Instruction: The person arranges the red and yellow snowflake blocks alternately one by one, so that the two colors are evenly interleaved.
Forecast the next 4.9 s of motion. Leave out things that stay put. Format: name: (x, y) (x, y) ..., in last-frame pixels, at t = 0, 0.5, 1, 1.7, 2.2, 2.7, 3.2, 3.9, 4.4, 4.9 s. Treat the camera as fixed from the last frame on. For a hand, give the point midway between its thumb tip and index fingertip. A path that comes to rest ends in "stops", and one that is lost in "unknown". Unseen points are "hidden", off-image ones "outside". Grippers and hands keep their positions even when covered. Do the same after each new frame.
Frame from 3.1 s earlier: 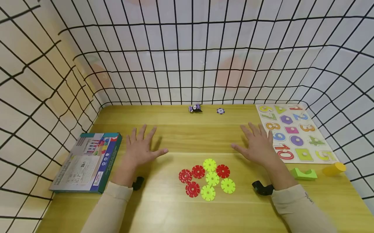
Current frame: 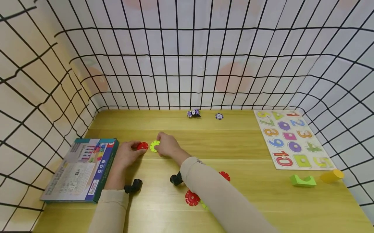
red snowflake disc: (198, 179) (198, 179) (198, 179) (198, 179) (193, 177) (173, 154) (167, 148) stops
left hand: (145, 145) (145, 145) (160, 144) (160, 145) (160, 145) (161, 145) (161, 145) (160, 145) (168, 147) (171, 146)
right hand: (159, 144) (159, 142) (185, 157) (199, 179) (195, 173) (175, 151) (171, 146) (172, 141) (195, 157) (210, 196)

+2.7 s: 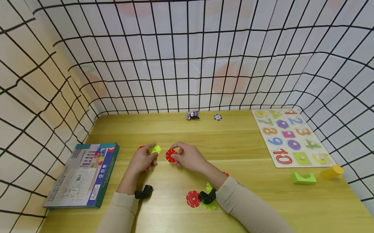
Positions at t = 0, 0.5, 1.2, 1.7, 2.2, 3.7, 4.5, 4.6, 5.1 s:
red snowflake disc: (172, 155) (167, 150) stops
yellow snowflake disc: (210, 203) (210, 203) (210, 203) (210, 203) (209, 201) (197, 167) (177, 150) stops
left hand: (160, 148) (160, 148) (160, 148) (167, 149) (170, 148) stops
right hand: (174, 153) (170, 148) (172, 143) (194, 158) (210, 197) (199, 164) (182, 148) (182, 147) (188, 156)

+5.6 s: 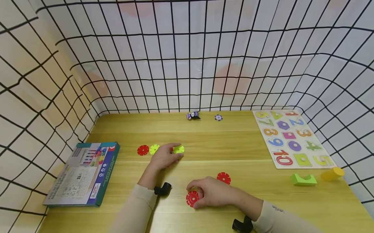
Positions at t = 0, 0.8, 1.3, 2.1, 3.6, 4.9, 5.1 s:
red snowflake disc: (193, 199) (194, 199) (194, 175) (190, 149) stops
yellow snowflake disc: (213, 187) (213, 187) (213, 187) (213, 187) (213, 187) (205, 153) (203, 149)
left hand: (184, 149) (184, 148) (184, 148) (184, 148) (195, 148) stops
right hand: (193, 198) (194, 201) (195, 170) (194, 147) (213, 187) (207, 149) (206, 147)

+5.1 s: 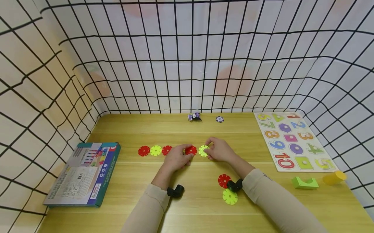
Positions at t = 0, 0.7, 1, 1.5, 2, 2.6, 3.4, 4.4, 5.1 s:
red snowflake disc: (224, 181) (224, 181) (224, 181) (224, 181) (225, 181) (224, 171) (212, 150) stops
left hand: (195, 149) (195, 149) (197, 150) (207, 150) (207, 150) (205, 150) (205, 150) (214, 150) (218, 150)
right hand: (207, 148) (208, 147) (217, 158) (228, 177) (227, 179) (226, 167) (216, 148) (228, 180) (230, 195)

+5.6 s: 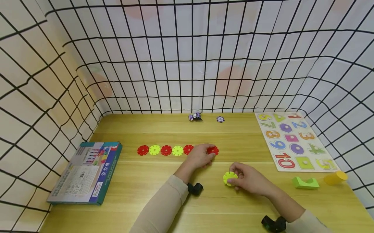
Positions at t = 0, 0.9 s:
yellow snowflake disc: (230, 179) (225, 151)
right hand: (231, 177) (226, 149)

